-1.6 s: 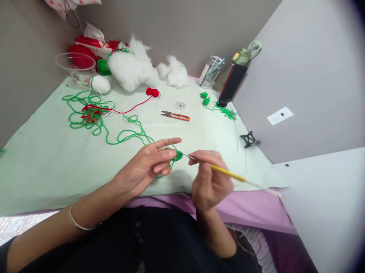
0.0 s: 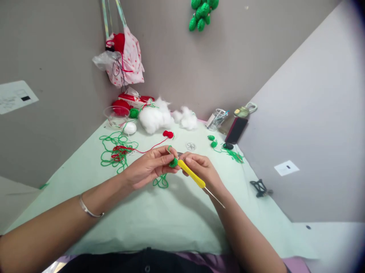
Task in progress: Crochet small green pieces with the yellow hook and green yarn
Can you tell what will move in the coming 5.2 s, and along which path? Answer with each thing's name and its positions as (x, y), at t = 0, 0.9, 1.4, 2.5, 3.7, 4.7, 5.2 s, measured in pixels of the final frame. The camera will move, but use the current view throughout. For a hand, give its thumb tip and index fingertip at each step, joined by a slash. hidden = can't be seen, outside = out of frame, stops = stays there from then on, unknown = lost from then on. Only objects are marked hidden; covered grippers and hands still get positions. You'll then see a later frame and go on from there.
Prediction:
yellow crochet hook: (192, 174) (179, 170) (180, 167) (179, 158) (183, 162) stops
small green crochet piece: (174, 162) (172, 155) (170, 163) (170, 161) (174, 164) stops
left hand: (179, 154)/(175, 158) (179, 164)/(173, 162) (171, 171)/(170, 168) (173, 161)/(173, 163) (174, 161)/(172, 161) (174, 159)/(174, 163) (175, 158)/(173, 163)
right hand: (184, 158)/(182, 167) (185, 146)/(186, 159) (174, 152)/(180, 165) (180, 158)/(183, 164) (175, 161)/(174, 162) (175, 162)/(173, 162) (172, 164)/(176, 160)

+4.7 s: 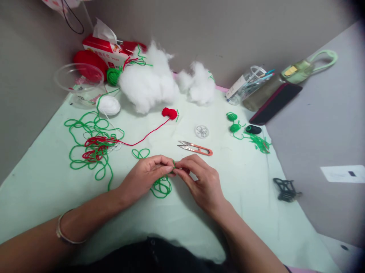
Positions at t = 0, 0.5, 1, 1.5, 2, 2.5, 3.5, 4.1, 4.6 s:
yellow crochet hook: (190, 187) (190, 187) (190, 187) (190, 187) (190, 187) (190, 187) (190, 187) (198, 210) outside
small green crochet piece: (174, 165) (175, 169) (173, 169) (175, 169) (171, 169) (170, 164) (168, 165) (175, 180) (181, 244)
short green yarn scrap: hidden hidden hidden hidden (183, 159) (177, 155) (166, 148) stops
left hand: (175, 165)/(174, 170) (176, 165)/(173, 170) (174, 167)/(170, 162) (178, 166)/(174, 162) (175, 166)/(168, 163) (173, 163)/(168, 159) (172, 162)/(168, 161) (181, 184)/(177, 176) (192, 262)/(179, 238)
right hand: (176, 169)/(173, 169) (171, 176)/(177, 167) (177, 169)/(178, 173) (176, 170)/(177, 172) (193, 157)/(193, 161) (205, 150)/(196, 148) (187, 154)/(190, 151) (173, 184)/(183, 182) outside/(183, 249)

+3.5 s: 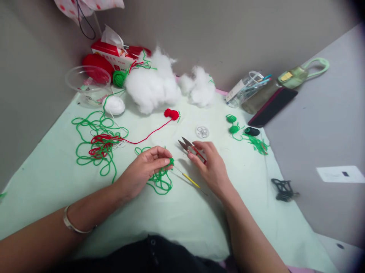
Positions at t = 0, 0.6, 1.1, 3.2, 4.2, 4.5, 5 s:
yellow crochet hook: (190, 180) (199, 202) outside outside outside hidden hidden
small green crochet piece: (171, 162) (177, 175) (186, 228) (223, 269) outside outside outside
loose green yarn: (97, 143) (97, 143) (97, 143) (126, 157) (112, 163) stops
left hand: (175, 159)/(171, 158) (183, 179)/(179, 172) (196, 240)/(183, 224) (108, 177)/(101, 164) outside/(208, 246) outside/(197, 215) outside/(200, 223)
right hand: (189, 153)/(192, 150) (176, 179)/(185, 178) (195, 257)/(187, 234) outside/(236, 260) outside outside outside

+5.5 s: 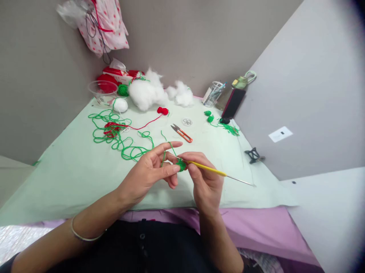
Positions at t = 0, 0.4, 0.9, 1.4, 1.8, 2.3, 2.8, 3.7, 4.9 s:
yellow crochet hook: (209, 169) (218, 160) (227, 173) (206, 188) (204, 185) (213, 169) (216, 159) (221, 167) (225, 172)
left hand: (183, 165)/(184, 143) (184, 161)/(183, 144) (182, 162)/(182, 144) (182, 159)/(183, 148) (184, 162)/(182, 144) (184, 161)/(183, 148) (181, 157)/(184, 150) (184, 161)/(185, 147) (182, 162)/(183, 147)
right hand: (189, 164)/(184, 159) (203, 157)/(196, 160) (205, 166)/(194, 164) (188, 169)/(180, 164) (184, 168)/(177, 161) (191, 162)/(185, 158) (204, 156)/(194, 159) (202, 162)/(193, 162) (203, 167)/(193, 163)

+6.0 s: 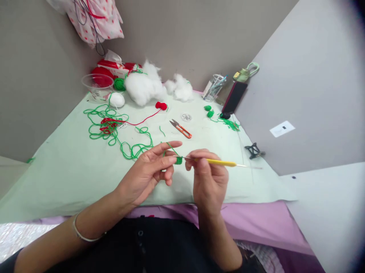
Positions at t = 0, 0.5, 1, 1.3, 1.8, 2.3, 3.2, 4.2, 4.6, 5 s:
yellow crochet hook: (220, 162) (222, 162) (217, 181) (216, 169) (218, 159) (218, 161) (226, 168) (225, 174) (215, 179) (199, 189)
left hand: (180, 156)/(183, 144) (182, 159)/(182, 145) (179, 157)/(183, 145) (184, 159)/(185, 143) (180, 156)/(182, 142) (181, 159)/(183, 147) (180, 158)/(180, 158) (181, 161)/(180, 142) (181, 157)/(184, 148) (185, 159)/(185, 145)
right hand: (200, 157)/(192, 156) (205, 159)/(194, 159) (193, 167)/(184, 160) (195, 159)/(186, 157) (203, 156)/(195, 156) (202, 157)/(194, 156) (205, 161)/(198, 161) (204, 167)/(194, 162) (191, 166)/(183, 159) (183, 167)/(179, 159)

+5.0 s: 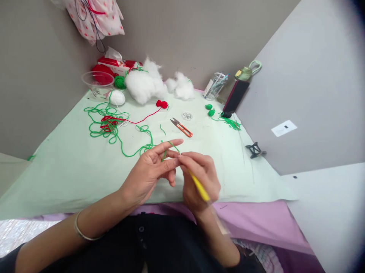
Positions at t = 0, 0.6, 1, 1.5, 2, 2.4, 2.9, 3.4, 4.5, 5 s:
yellow crochet hook: (200, 187) (217, 157) (225, 175) (222, 163) (227, 164) (218, 157) (215, 191) (219, 165) (207, 183) (218, 159)
small green crochet piece: (179, 162) (180, 161) (178, 162) (179, 161) (175, 155) (180, 162) (177, 161) (178, 160) (181, 163) (182, 161)
left hand: (186, 157)/(185, 143) (182, 159)/(184, 144) (181, 160)/(182, 144) (180, 157)/(183, 141) (178, 154)/(183, 145) (183, 160)/(184, 143) (184, 163)/(182, 142) (181, 156)/(184, 141) (182, 156)/(187, 148) (185, 160)/(186, 146)
right hand: (183, 166)/(179, 158) (203, 154)/(194, 155) (201, 167)/(189, 162) (204, 159)/(194, 158) (205, 158)/(197, 156) (205, 154)/(195, 156) (190, 173)/(181, 165) (200, 158)/(191, 157) (190, 166)/(184, 159) (204, 156)/(195, 156)

